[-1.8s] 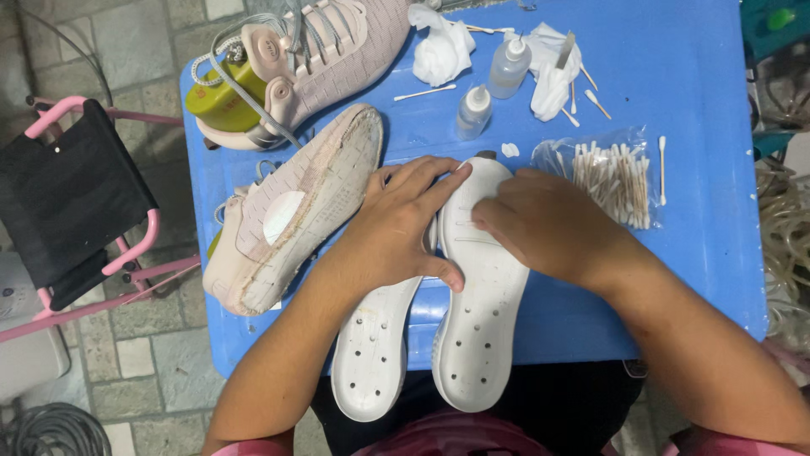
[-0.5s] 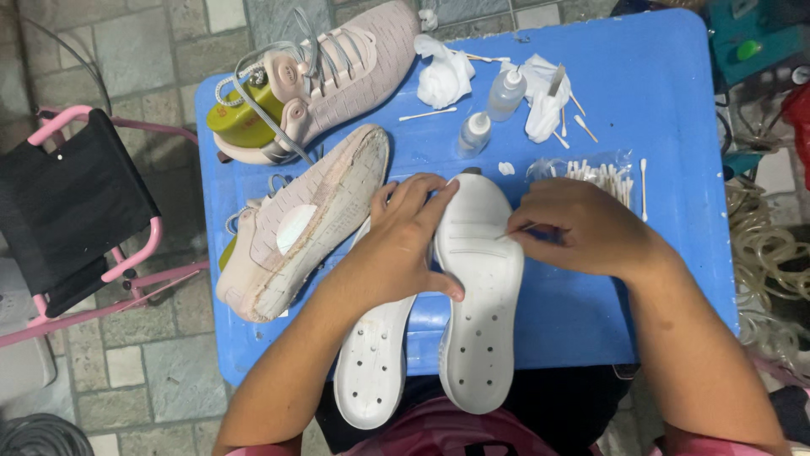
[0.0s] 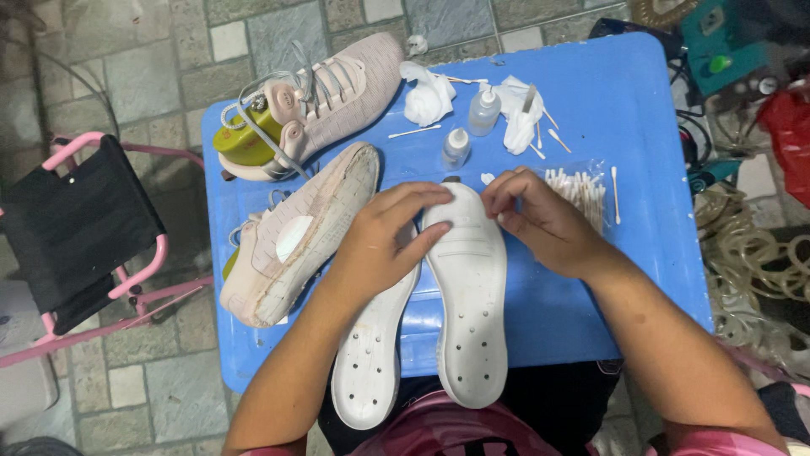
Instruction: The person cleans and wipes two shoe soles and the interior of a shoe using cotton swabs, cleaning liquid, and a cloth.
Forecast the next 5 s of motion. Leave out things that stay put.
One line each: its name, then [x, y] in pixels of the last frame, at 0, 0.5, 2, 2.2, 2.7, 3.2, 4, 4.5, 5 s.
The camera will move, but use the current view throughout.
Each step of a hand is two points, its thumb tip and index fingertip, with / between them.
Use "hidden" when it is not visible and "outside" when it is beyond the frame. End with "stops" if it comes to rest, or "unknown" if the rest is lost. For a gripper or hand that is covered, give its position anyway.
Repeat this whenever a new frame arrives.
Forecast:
small clear squeeze bottle: [456, 149] [456, 149] [509, 224] [509, 225] [509, 229] [514, 175] [492, 157] stops
wooden cotton swab: [471, 236] [445, 229] [419, 220] [419, 221] [420, 218] [421, 207] [429, 229] [444, 242] [495, 257]
left hand: [447, 235]/[447, 203] [441, 251]/[442, 237] [417, 232]/[417, 221] [418, 233]/[418, 221] [418, 233]/[420, 220] [416, 229]/[416, 228] [435, 244]/[434, 237] [441, 265]/[440, 229] [442, 310]/[444, 212]
right hand: [498, 218]/[496, 211] [460, 240]/[456, 225] [487, 237]/[493, 190] [488, 237]/[493, 190] [487, 243]/[493, 193] [501, 191]/[509, 152] [493, 179]/[513, 134] [467, 262]/[467, 247] [515, 277]/[512, 258]

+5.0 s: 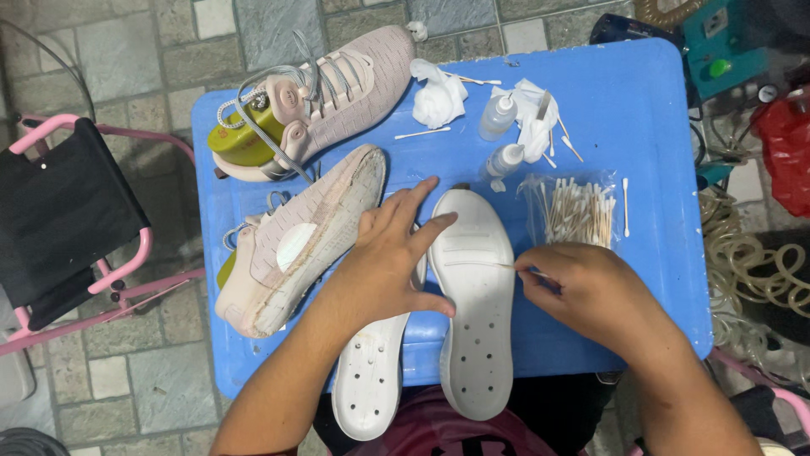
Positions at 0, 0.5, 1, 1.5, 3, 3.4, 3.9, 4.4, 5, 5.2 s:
wooden cotton swab: [504, 265] [477, 260] [477, 262] [469, 264] [481, 261] [502, 230] [492, 233] [458, 236] [475, 234] [460, 236]
left hand: [449, 320]/[453, 219] [448, 320]/[448, 217] [448, 321]/[448, 216] [449, 321]/[450, 218] [448, 319]/[448, 214] [450, 319]/[449, 214] [449, 319]/[449, 214] [448, 321]/[440, 190] [449, 321]/[432, 197] [448, 322]/[433, 199]
right hand: [524, 286]/[522, 266] [494, 274]/[487, 262] [494, 272]/[487, 260] [488, 276]/[480, 266] [496, 270]/[491, 262] [512, 243]/[513, 234] [502, 243]/[501, 233] [476, 245]/[468, 235] [487, 244]/[484, 236] [476, 247]/[473, 239]

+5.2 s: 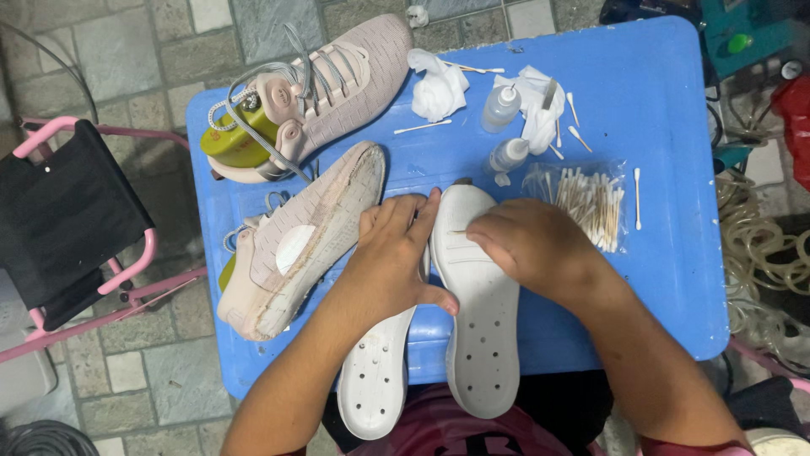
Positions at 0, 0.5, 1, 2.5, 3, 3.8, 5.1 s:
small clear squeeze bottle: [508, 156] [508, 156] [508, 156] [531, 255] [538, 184] [512, 150] [512, 150]
wooden cotton swab: [463, 232] [475, 229] [471, 252] [449, 252] [454, 245] [461, 256] [454, 233]
left hand: [452, 320]/[434, 195] [455, 320]/[436, 193] [470, 266]/[473, 249] [450, 257]/[450, 246] [450, 255]/[453, 242] [456, 253]/[413, 234] [455, 309]/[436, 194]
right hand: [479, 244]/[477, 235] [485, 232]/[488, 229] [484, 263]/[476, 258] [519, 267]/[528, 228] [527, 204]/[545, 163] [468, 275]/[480, 251] [478, 240]/[469, 231]

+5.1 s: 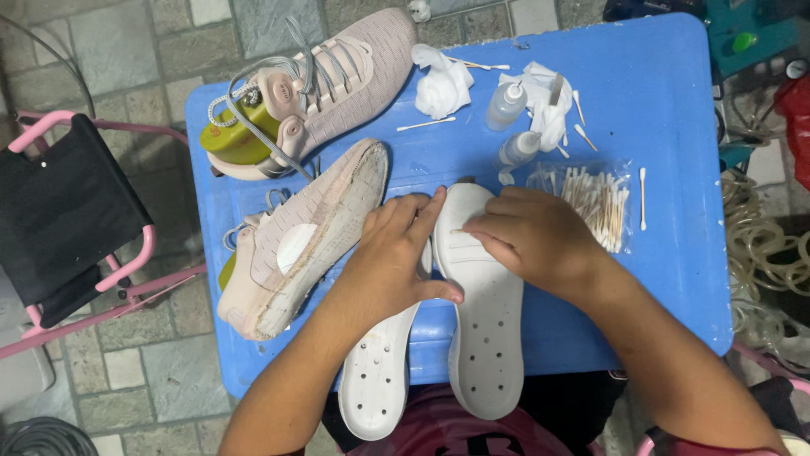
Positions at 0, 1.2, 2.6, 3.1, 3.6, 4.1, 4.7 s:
wooden cotton swab: [461, 231] [462, 228] [493, 239] [499, 240] [472, 239] [467, 240] [476, 237]
right hand: [485, 238]/[475, 229] [485, 240]/[475, 230] [509, 247]/[506, 243] [506, 246]/[504, 243] [492, 244]/[491, 241] [481, 245]/[479, 240] [491, 245]/[487, 240]

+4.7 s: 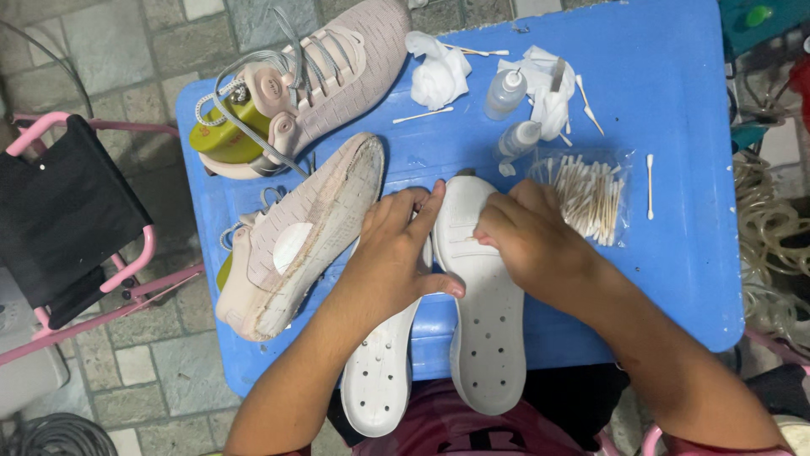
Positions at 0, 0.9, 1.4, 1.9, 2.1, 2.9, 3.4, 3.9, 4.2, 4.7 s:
wooden cotton swab: [473, 237] [454, 241] [465, 238] [515, 236] [489, 235] [487, 234] [502, 263] [549, 278] [544, 264] [576, 272]
left hand: [459, 302]/[440, 187] [458, 301]/[441, 187] [458, 301]/[441, 186] [459, 300]/[439, 184] [459, 299]/[439, 183] [459, 298]/[440, 182] [461, 299]/[443, 184] [448, 295]/[435, 220] [397, 333]/[378, 297] [407, 358]/[331, 288]
right hand: [489, 245]/[485, 240] [477, 247]/[473, 243] [483, 247]/[477, 239] [524, 247]/[522, 244] [510, 241]/[510, 241] [495, 245]/[498, 240] [511, 280]/[513, 270] [561, 267]/[558, 278] [558, 261]/[551, 267] [535, 285]/[551, 291]

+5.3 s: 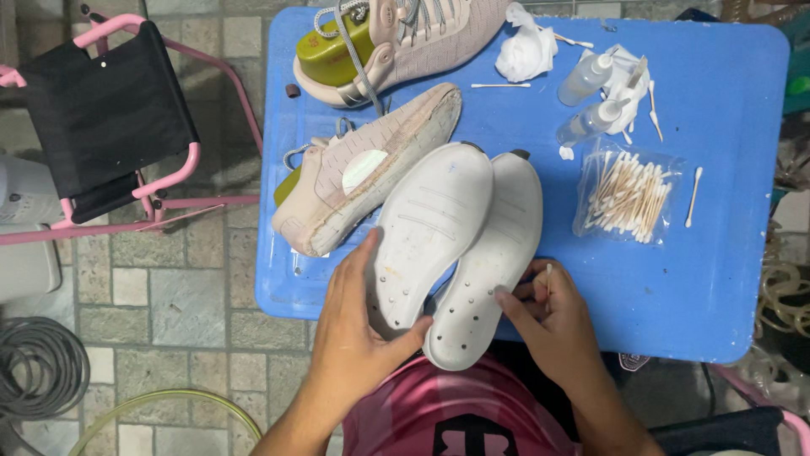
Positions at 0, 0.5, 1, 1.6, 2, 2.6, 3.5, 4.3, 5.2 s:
white shoe sole: [491, 263] [487, 231] [458, 253] [415, 257] stops
white shoe sole: [418, 247] [540, 270] [574, 278] [534, 268] [545, 266] stops
small clear squeeze bottle: [589, 123] [589, 123] [589, 123] [589, 123] [589, 123] [589, 123] [589, 123] [589, 123] [620, 290]
wooden cotton swab: [549, 279] [639, 284] [681, 269] [593, 238] [582, 231] [581, 232] [572, 228] [490, 291] [517, 267]
left hand: [429, 327]/[372, 230] [509, 354]/[490, 255] [463, 301]/[449, 239] [516, 384]/[519, 319] [538, 391]/[541, 328] [561, 344]/[563, 271] [560, 342]/[564, 268] [482, 287]/[480, 279] [509, 292]/[512, 277]
right hand: [502, 296]/[526, 294] [582, 285]/[599, 301] [633, 268]/[646, 292] [579, 255]/[599, 275] [599, 242]/[602, 234] [591, 248]/[593, 239] [579, 238]/[585, 237] [573, 205]/[617, 173] [600, 299]/[625, 263]

